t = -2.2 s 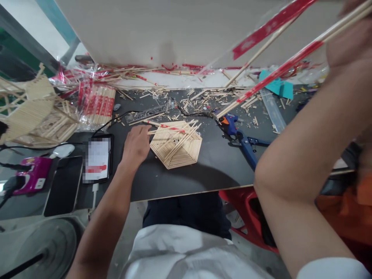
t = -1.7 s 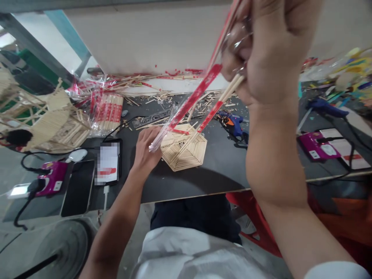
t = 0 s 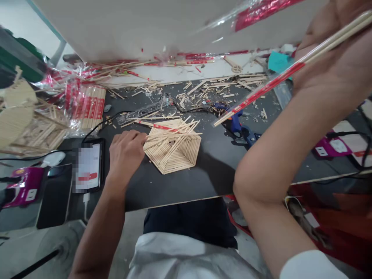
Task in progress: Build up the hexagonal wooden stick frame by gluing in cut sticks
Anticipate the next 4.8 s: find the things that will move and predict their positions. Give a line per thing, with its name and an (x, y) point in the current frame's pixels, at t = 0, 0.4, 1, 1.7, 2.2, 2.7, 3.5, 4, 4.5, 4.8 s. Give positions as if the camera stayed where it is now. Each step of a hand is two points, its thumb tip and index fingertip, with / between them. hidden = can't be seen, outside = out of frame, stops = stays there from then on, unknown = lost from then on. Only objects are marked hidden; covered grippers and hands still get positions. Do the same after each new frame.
bunch of clear and red plastic wrappers: hidden hidden (166, 72) (157, 73) (248, 54) (216, 81) (142, 142) (114, 103) (58, 80) (47, 87)
pair of wooden chopsticks: hidden hidden (201, 102) (181, 112) (163, 124) (166, 142) hidden hidden hidden hidden
single wooden stick: hidden hidden hidden hidden hidden hidden (162, 188) (159, 185) (167, 182) (171, 167)
left hand: (145, 138)/(147, 141) (169, 148)/(171, 133) (178, 150)/(174, 153) (168, 141)/(167, 147) (143, 133)/(144, 143) (148, 136)/(148, 136) (137, 132)/(144, 122) (132, 113)/(119, 107) (104, 89)/(83, 77) (144, 119)/(149, 119)

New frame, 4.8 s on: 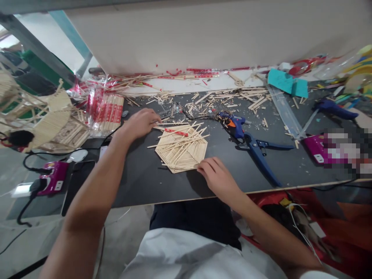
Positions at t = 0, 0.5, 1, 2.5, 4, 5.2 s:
pair of wooden chopsticks: (170, 130) (169, 127) (144, 128) (179, 143) (191, 115) (188, 137)
clear and red chopstick wrapper: (176, 132) (170, 127) (144, 128) (173, 143) (83, 101) hidden
single wooden stick: (181, 166) (176, 157) hidden hidden hidden hidden
left hand: (157, 123)/(161, 123) (154, 128)/(159, 129) (124, 141)/(132, 136) (173, 145)/(171, 147) (137, 99)/(125, 92) (186, 143)/(177, 124)
right hand: (199, 169)/(197, 171) (191, 153)/(188, 154) (191, 152)/(188, 153) (183, 143)/(180, 137) (220, 120)/(220, 123) (203, 138)/(203, 139)

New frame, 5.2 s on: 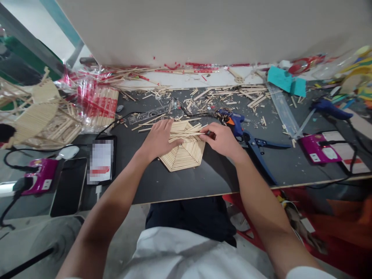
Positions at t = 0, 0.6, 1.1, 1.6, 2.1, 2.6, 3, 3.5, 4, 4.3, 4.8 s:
bundle of wooden sticks: (181, 135) (181, 127) (178, 126) (171, 125) (170, 125) (169, 125) (167, 127) (156, 115) (148, 114) (159, 124) (152, 124)
left hand: (184, 140)/(174, 121) (174, 130)/(170, 123) (172, 131)/(170, 124) (172, 130)/(171, 124) (173, 130)/(172, 124) (172, 129)/(173, 123) (164, 128)/(170, 127) (152, 123)/(155, 114) (150, 122)/(145, 121) (164, 138)/(155, 134) (153, 131)/(149, 130)
right hand: (201, 136)/(201, 137) (202, 134)/(201, 134) (202, 125)/(195, 121) (184, 124)/(184, 122) (189, 131)/(190, 124) (189, 125)/(184, 124) (181, 126)/(179, 126) (176, 137)/(179, 137) (175, 137)/(174, 140) (183, 130)/(181, 133) (200, 124)/(200, 121)

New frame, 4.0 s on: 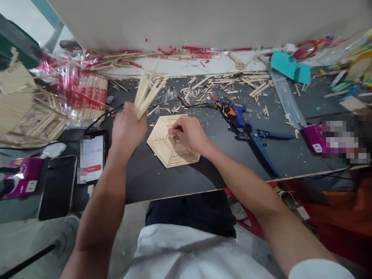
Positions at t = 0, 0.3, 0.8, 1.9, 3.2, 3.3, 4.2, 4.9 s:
bundle of wooden sticks: (141, 105) (154, 116) (147, 116) (150, 127) (150, 128) (150, 129) (150, 128) (147, 124)
left hand: (143, 114)/(138, 113) (160, 131)/(151, 127) (148, 124)/(144, 123) (154, 128)/(150, 122) (154, 128)/(150, 122) (155, 128)/(150, 123) (154, 129)/(150, 123) (149, 127)/(150, 119)
right hand: (172, 130)/(172, 134) (181, 122)/(178, 125) (199, 115)/(199, 111) (164, 137)/(165, 120) (168, 141)/(172, 120) (165, 153)/(163, 128) (182, 134)/(175, 127) (196, 111)/(197, 114)

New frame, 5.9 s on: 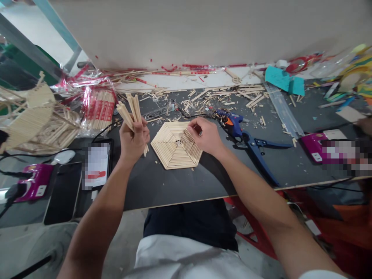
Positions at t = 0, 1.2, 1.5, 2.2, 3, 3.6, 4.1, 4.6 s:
bundle of wooden sticks: (134, 122) (167, 149) (167, 150) (140, 141) (136, 152) (131, 149) stops
small bunch of wooden sticks: hidden hidden hidden (193, 131) (197, 129) (208, 128) (205, 125) (188, 137)
left hand: (143, 120)/(144, 128) (185, 139)/(180, 146) (185, 142)/(180, 148) (142, 132)/(137, 136) (143, 133)/(134, 133) (176, 213)/(186, 195) (186, 138)/(188, 140) (189, 146)/(186, 153)
right hand: (189, 128)/(190, 130) (175, 136)/(182, 142) (174, 137)/(181, 143) (202, 114)/(205, 119) (207, 114)/(208, 120) (221, 115)/(216, 119) (213, 110)/(211, 120) (191, 120)/(193, 127)

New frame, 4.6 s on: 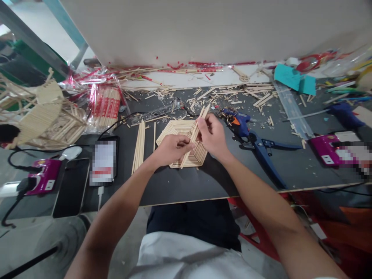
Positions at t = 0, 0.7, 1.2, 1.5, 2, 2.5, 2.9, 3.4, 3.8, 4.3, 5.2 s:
small bunch of wooden sticks: (195, 136) (179, 138) stops
single wooden stick: hidden hidden (183, 124) (182, 123) (163, 123) (164, 123) (164, 123) (163, 118) (169, 117) (183, 124) (178, 122)
clear plastic ruler: (154, 115) (154, 115) (154, 115) (154, 115) (154, 115) (154, 115) (154, 113) (188, 91) (211, 110) (206, 116) (182, 123)
left hand: (195, 145)/(192, 152) (180, 138)/(176, 144) (179, 135)/(176, 142) (178, 135)/(176, 141) (168, 124)/(166, 127) (167, 125)/(166, 128) (167, 125)/(166, 128) (166, 121)/(165, 125) (167, 120)/(170, 124) (179, 129)/(179, 134) (173, 123)/(167, 121)
right hand: (198, 118)/(199, 125) (190, 143)/(191, 144) unknown

